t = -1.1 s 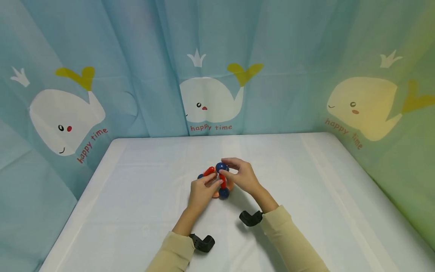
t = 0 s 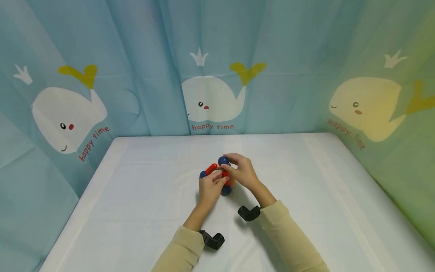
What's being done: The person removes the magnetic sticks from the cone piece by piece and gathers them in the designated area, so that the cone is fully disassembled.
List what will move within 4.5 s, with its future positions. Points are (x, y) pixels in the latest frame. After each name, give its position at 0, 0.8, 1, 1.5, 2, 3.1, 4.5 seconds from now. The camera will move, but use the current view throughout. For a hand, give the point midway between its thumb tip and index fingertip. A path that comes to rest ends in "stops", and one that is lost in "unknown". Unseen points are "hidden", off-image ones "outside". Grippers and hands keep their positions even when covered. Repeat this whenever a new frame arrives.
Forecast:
blue magnetic ball: (223, 162) (225, 156) (226, 156) (226, 156) (225, 155) (240, 154) (249, 159)
left hand: (235, 174) (234, 169) (229, 161) (234, 158) stops
right hand: (231, 160) (234, 155) (234, 155) (234, 155) (234, 155) (248, 152) (257, 157)

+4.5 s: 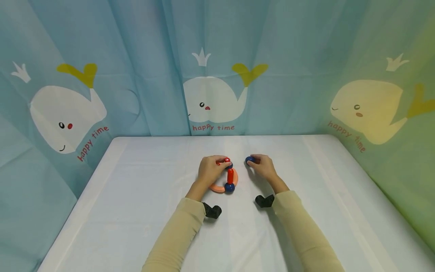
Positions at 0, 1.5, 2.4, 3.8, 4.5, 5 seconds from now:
short red magnetic stick: (230, 176) (230, 176) (229, 174) (246, 173) (249, 179) (250, 180)
left hand: (238, 161) (240, 189) (240, 188) stops
right hand: (258, 159) (250, 171) (236, 175) (253, 174) (257, 180) (259, 181)

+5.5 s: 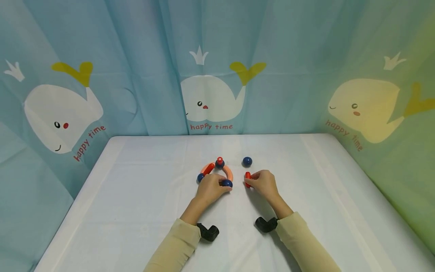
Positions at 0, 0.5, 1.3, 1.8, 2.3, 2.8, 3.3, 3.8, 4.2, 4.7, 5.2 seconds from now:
short red magnetic stick: (209, 168) (209, 168) (209, 168) (209, 168) (209, 168) (209, 169) (209, 169) (213, 173) (222, 176) (241, 172) (255, 174)
left hand: (238, 184) (238, 184) (227, 178) (215, 170) (213, 174) stops
right hand: (256, 181) (259, 177) (240, 173) (227, 169) (219, 168) (215, 169) (215, 169) (221, 172) (230, 176) (248, 172) (263, 173)

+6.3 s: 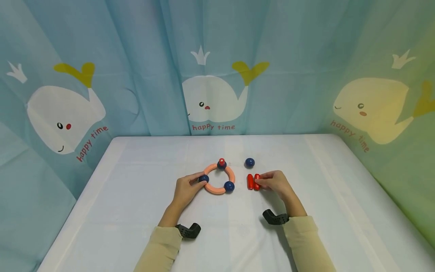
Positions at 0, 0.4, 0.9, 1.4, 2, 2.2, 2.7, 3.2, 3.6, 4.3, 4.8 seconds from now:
short red magnetic stick: (222, 162) (222, 162) (222, 162) (222, 162) (222, 162) (222, 162) (222, 160) (228, 160) (239, 165) (262, 171) (265, 179)
left hand: (214, 178) (214, 178) (213, 175) (224, 161) (232, 165) stops
right hand: (266, 179) (265, 180) (267, 176) (266, 169) (238, 163) (232, 164) (229, 161) (234, 161) (245, 168) (269, 174) (273, 181)

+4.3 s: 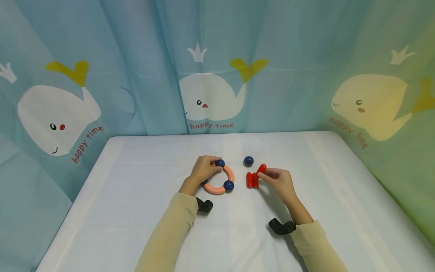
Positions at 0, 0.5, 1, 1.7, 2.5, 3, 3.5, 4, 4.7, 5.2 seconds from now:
short red magnetic stick: (261, 170) (264, 177) (262, 180) stops
right hand: (268, 173) (272, 179) (271, 181) (271, 180) (243, 176) (235, 185) (237, 183) (237, 179) (226, 196) (233, 196)

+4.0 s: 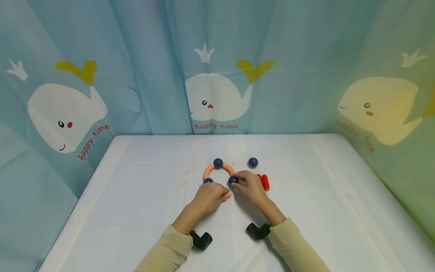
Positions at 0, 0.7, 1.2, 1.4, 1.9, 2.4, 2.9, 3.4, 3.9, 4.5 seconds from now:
curved peach magnetic stick: (222, 196) (219, 195) (226, 195) (235, 189) (263, 177) (275, 180) (274, 183) stops
blue magnetic ball: (208, 182) (208, 183) (208, 183) (208, 183) (208, 183) (208, 183) (209, 183) (208, 184) (211, 187) (213, 191)
left hand: (235, 197) (220, 185) (219, 186) (219, 184) (219, 184) (219, 184) (219, 184) (218, 186) (221, 190) (219, 187)
right hand: (241, 180) (229, 197) (237, 197) (247, 192) (273, 180) (285, 183) (283, 188) (282, 188) (266, 182) (243, 187)

